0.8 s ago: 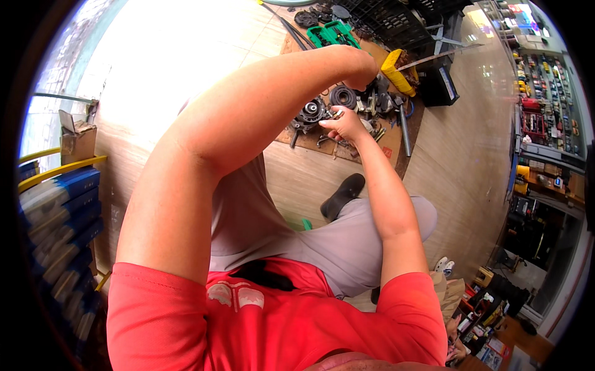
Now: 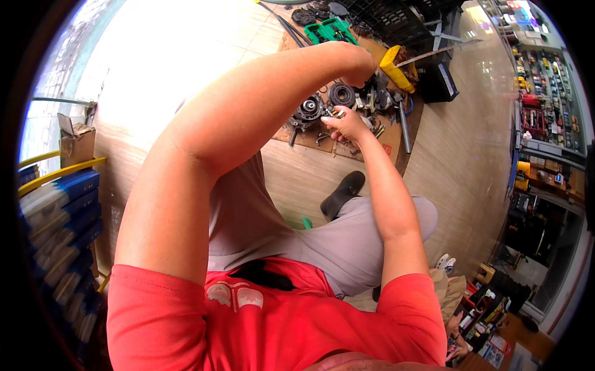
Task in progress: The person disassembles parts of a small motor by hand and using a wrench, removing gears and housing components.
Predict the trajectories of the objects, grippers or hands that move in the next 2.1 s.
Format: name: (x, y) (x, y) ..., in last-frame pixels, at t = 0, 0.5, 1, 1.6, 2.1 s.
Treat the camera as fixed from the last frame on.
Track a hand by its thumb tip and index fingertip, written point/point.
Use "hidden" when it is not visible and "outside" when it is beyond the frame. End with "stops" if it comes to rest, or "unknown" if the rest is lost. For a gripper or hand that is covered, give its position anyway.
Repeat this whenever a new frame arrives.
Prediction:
small shiny metal wrench: (338, 114) (360, 96) (346, 106) hidden hidden
left hand: (357, 88)/(354, 76) (356, 86)/(354, 76) (344, 90)/(343, 82) (390, 95)/(392, 89) unknown
right hand: (324, 119)/(333, 109) (358, 94)/(355, 102) (339, 105)/(341, 105) (365, 113)/(371, 105) (346, 243)/(342, 243)

